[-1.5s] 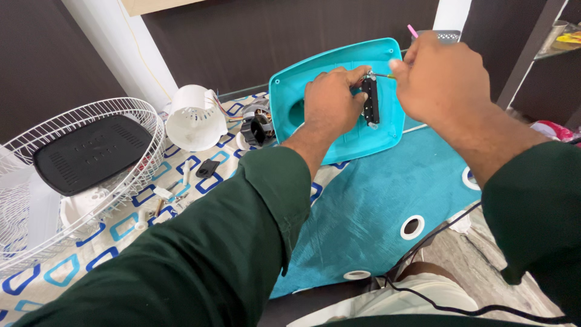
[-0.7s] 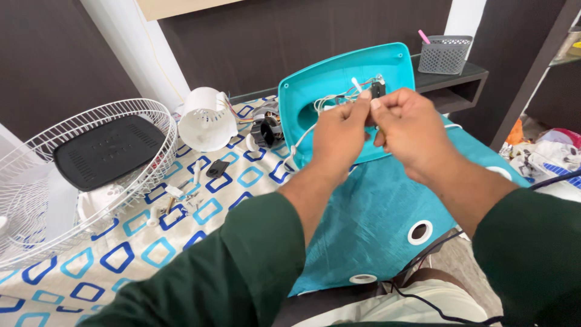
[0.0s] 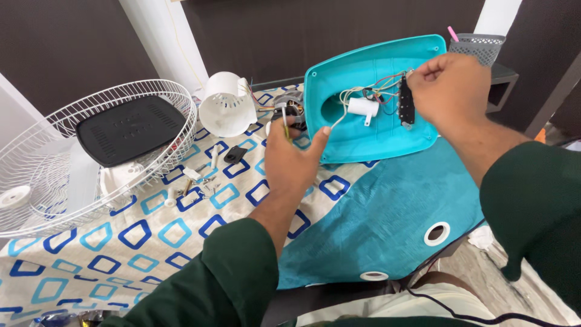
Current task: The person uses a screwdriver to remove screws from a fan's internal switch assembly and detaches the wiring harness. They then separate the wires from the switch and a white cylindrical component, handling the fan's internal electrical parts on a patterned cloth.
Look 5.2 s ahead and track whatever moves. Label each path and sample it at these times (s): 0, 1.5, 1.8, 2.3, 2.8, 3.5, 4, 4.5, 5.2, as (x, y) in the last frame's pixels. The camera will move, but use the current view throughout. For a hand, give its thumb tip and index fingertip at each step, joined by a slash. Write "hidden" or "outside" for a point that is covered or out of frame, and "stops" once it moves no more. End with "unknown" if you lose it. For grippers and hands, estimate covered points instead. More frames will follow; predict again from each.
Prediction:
yellow-handled screwdriver: (287, 130) (301, 136) (301, 138) (303, 138) (352, 125) (436, 104) (441, 84) (443, 79) (457, 79)
left hand: (326, 129)/(295, 121) (323, 136)/(310, 116) (322, 136)/(312, 119) (323, 136)/(311, 117) (285, 121)/(290, 126) (410, 96)/(409, 67) (413, 84)/(415, 67) (413, 85)/(414, 69) (412, 74)/(413, 71)
right hand: (413, 75)/(418, 78) (411, 78)/(419, 78) (410, 74)/(417, 83) (415, 74)/(422, 77) (404, 100)/(415, 101) (444, 106)/(434, 118) (450, 91)/(450, 96) (451, 85)/(457, 86) (440, 76)/(455, 75)

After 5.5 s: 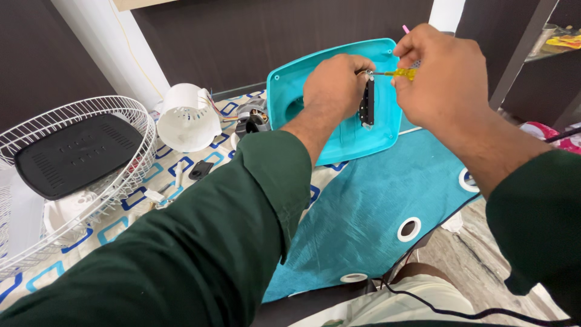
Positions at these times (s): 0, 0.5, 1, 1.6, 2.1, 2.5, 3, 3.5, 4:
yellow-handled screwdriver: (402, 74) (404, 73) (413, 118) (410, 146) (407, 147) (399, 150) (345, 153) (227, 190) (234, 163)
left hand: (365, 74)/(371, 68) (368, 78)/(377, 69) (372, 79)/(375, 74) (374, 79)/(376, 75) (379, 73)/(371, 66) (381, 132)/(373, 124) (244, 190)/(239, 183) (175, 223)/(174, 216) (165, 231)/(155, 213)
right hand: (395, 78)/(406, 49) (395, 74)/(407, 50) (426, 120)/(440, 117) (419, 139)/(420, 143) (414, 138)/(418, 143) (404, 142)/(412, 146) (349, 161)/(358, 157) (233, 195)/(237, 181) (246, 187)/(240, 173)

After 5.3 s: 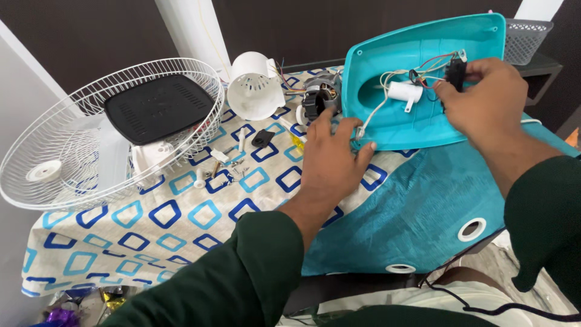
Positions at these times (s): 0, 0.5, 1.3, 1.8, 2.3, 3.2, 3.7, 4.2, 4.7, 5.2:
black push-button switch assembly: (455, 77) (456, 101) (431, 151) (397, 170) (349, 195) (303, 180) (288, 193) (283, 184) (290, 191) (298, 181)
white cylindrical capacitor: (405, 93) (403, 100) (384, 150) (347, 159) (337, 161) (338, 157) (346, 159) (362, 171) (373, 165) (370, 155)
bundle of white and colored wires: (418, 75) (415, 83) (403, 124) (381, 134) (359, 145) (325, 147) (321, 160) (316, 160) (320, 156) (330, 156)
left hand: (371, 147)/(357, 121) (359, 140)/(352, 129) (348, 138)/(337, 117) (352, 178)/(331, 158) (328, 164)/(343, 177) (276, 166)/(298, 178) (270, 173)/(285, 184) (264, 167)/(286, 183) (274, 174)/(292, 180) (294, 179)/(280, 168)
right hand: (441, 87)/(465, 76) (437, 103)/(462, 103) (423, 137)/(425, 127) (404, 149)/(380, 146) (357, 164)/(346, 164) (335, 176)/(345, 155) (342, 173)/(343, 158) (361, 173)/(352, 166) (368, 164)/(361, 155) (356, 168)/(359, 144)

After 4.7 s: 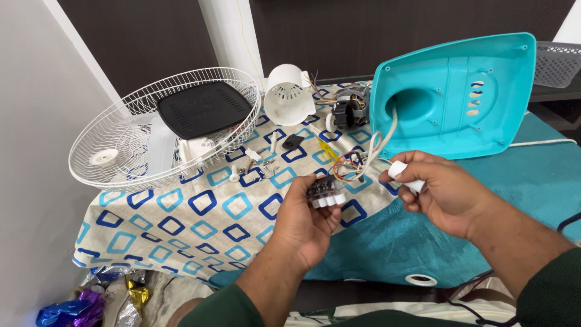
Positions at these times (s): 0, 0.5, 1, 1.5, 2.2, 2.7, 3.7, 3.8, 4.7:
black push-button switch assembly: (325, 192) (333, 183) (333, 185) (330, 185) (329, 181) (334, 180) (333, 183) (333, 182) (318, 182)
white cylindrical capacitor: (406, 175) (403, 166) (400, 175) (388, 169) (388, 169) hidden hidden hidden (389, 170)
bundle of white and colored wires: (355, 162) (365, 162) (363, 167) (363, 160) (363, 162) (367, 163) (369, 168) (369, 168) (359, 171)
left hand: (310, 175)/(325, 183) (329, 181)/(315, 171) (330, 182)/(315, 168) (315, 178)/(301, 167) (323, 176)/(301, 167) (329, 175)/(302, 164) (325, 175)/(303, 171) (325, 173)/(303, 170) (309, 172)/(293, 171)
right hand: (401, 173)/(394, 165) (388, 177)/(392, 155) (376, 188)/(379, 179) (424, 159)/(423, 152) (395, 170)/(400, 171) (378, 156)/(374, 159) (396, 145)/(398, 169) (388, 156)/(395, 171) (398, 175)/(408, 164)

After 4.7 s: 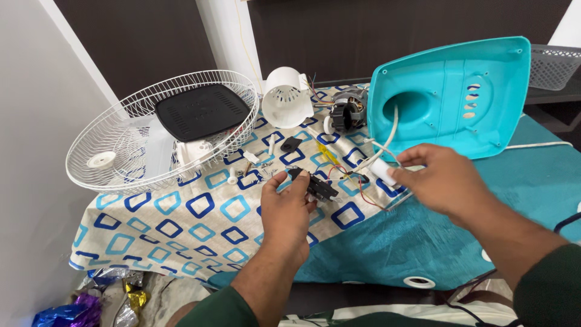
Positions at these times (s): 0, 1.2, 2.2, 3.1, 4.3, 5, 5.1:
black push-button switch assembly: (314, 185) (318, 175) (310, 163) (313, 166) (308, 172) (312, 174) (313, 173)
white cylindrical capacitor: (385, 173) (378, 169) (370, 170) (370, 170) hidden hidden hidden
bundle of white and colored wires: (355, 174) (351, 173) (339, 172) (341, 174) (350, 167) (339, 173) (338, 175)
left hand: (304, 175)/(289, 174) (340, 180)/(344, 171) (322, 165)/(324, 151) (307, 154)/(311, 166) (328, 168)/(327, 167) stops
right hand: (393, 178)/(403, 167) (368, 169)/(383, 163) (379, 168)/(378, 161) (418, 85)/(435, 62) (360, 157)/(353, 161) (336, 188)/(357, 183) (337, 177)/(346, 182)

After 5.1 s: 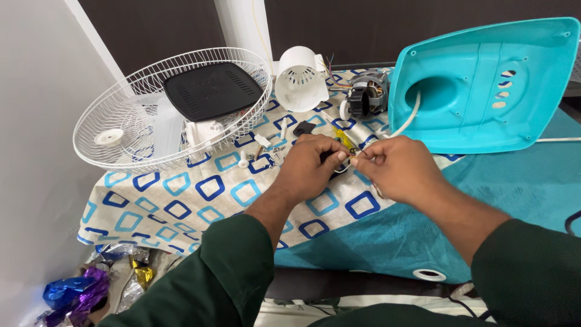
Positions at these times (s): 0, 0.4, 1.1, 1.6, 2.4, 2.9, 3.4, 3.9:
black push-button switch assembly: (327, 158) (331, 159) (331, 156) (331, 156) (331, 158) (329, 154) (330, 154) (337, 151)
white cylindrical capacitor: hidden (390, 188) (401, 184) (393, 188) (384, 190) (384, 157) (391, 152) (391, 153)
bundle of white and colored wires: (353, 161) (356, 159) (365, 154) (360, 155) (366, 160) (364, 156) stops
left hand: (344, 157)/(343, 155) (350, 166)/(347, 158) (344, 161)/(344, 159) (350, 158)/(349, 155) (357, 170)/(350, 160) (351, 157)/(349, 158) stops
right hand: (353, 163)/(361, 169) (362, 159)/(362, 168) (379, 150)/(387, 164) (367, 153)/(371, 167) (360, 167)/(364, 160) (375, 143)/(379, 139) (369, 158)/(369, 147) (371, 157)/(372, 149)

